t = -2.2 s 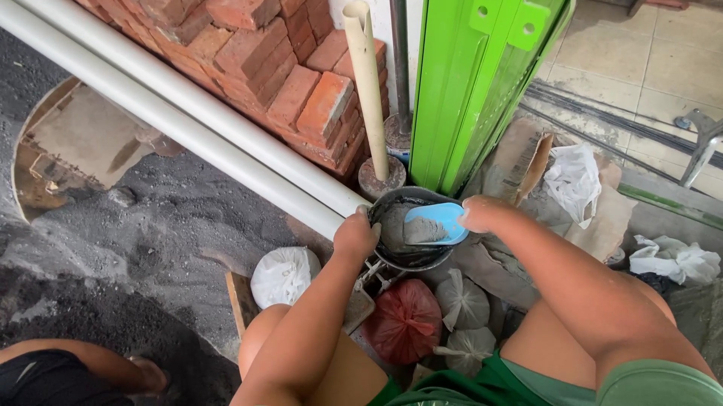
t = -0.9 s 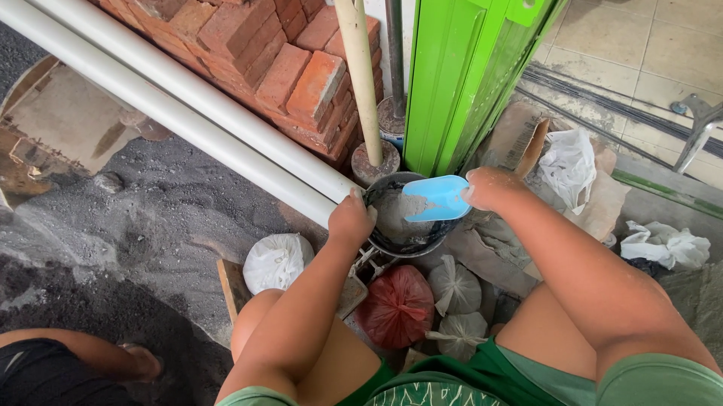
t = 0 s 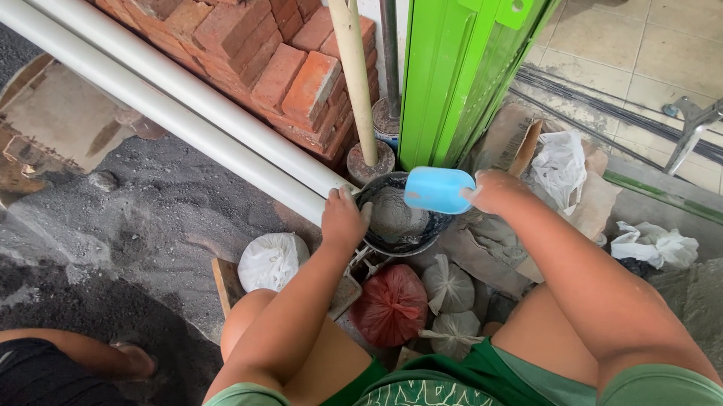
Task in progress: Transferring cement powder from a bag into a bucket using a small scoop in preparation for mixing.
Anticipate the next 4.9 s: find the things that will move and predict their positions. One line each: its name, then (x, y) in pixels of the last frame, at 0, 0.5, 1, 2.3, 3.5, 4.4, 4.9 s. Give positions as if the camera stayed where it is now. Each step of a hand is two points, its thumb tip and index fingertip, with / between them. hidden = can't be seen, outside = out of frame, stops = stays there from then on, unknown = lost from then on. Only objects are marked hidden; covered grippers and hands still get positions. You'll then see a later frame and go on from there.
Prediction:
blue plastic scoop: (439, 189) (425, 208) (406, 212) (487, 189) (516, 237) (491, 224) (507, 225)
left hand: (368, 205)/(346, 194) (430, 232)/(441, 241) (408, 233)/(419, 246) (454, 247)/(455, 253) (482, 255)/(469, 259) (484, 254)/(478, 257) (487, 285)/(470, 291)
right hand: (464, 188)/(482, 188) (455, 247)/(460, 246) (536, 243)/(528, 228) (536, 187)/(538, 191) (541, 233)/(552, 232) (504, 222)/(515, 227) (529, 225)/(539, 227)

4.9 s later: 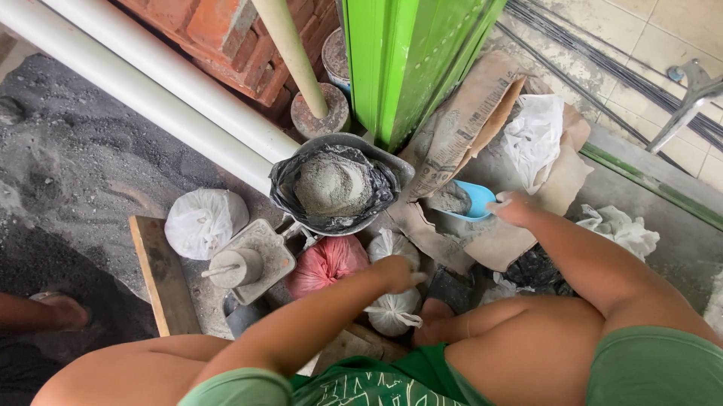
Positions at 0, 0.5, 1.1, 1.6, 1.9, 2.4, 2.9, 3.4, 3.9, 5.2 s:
blue plastic scoop: (465, 201) (492, 201) (502, 197) (479, 190) (412, 181) (375, 180) (374, 178) (374, 177) (370, 184) (380, 188)
left hand: (426, 274)/(410, 275) (283, 280)/(270, 273) (286, 265)/(270, 261) (265, 186)/(242, 180) (289, 184)/(271, 174) (276, 183)/(271, 168) (281, 169)/(277, 157) (374, 258)/(376, 233) (400, 197)/(421, 191) (332, 144)/(332, 145)
right hand: (487, 204)/(498, 205) (518, 203)/(530, 202) (531, 204)/(545, 199) (515, 193)/(532, 172) (448, 184)/(460, 189) (399, 179)/(418, 175) (395, 174)/(417, 173) (396, 172)/(419, 168) (386, 179)/(410, 163) (401, 185)/(426, 178)

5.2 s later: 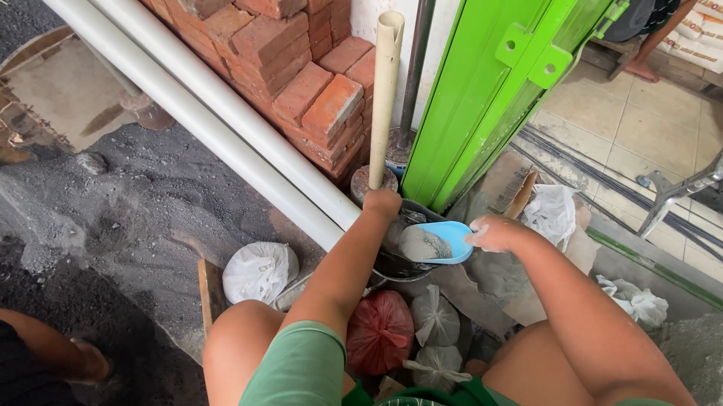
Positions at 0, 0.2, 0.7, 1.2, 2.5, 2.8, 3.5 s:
black plastic bag lining the bucket: (400, 239) (402, 240) (389, 230) (390, 228) (400, 238) stops
left hand: (391, 208)/(389, 210) (397, 201)/(392, 203) (438, 235)/(432, 226) (417, 248)/(414, 246) (367, 220)/(357, 214) (366, 218)/(356, 215) (375, 222)/(361, 220)

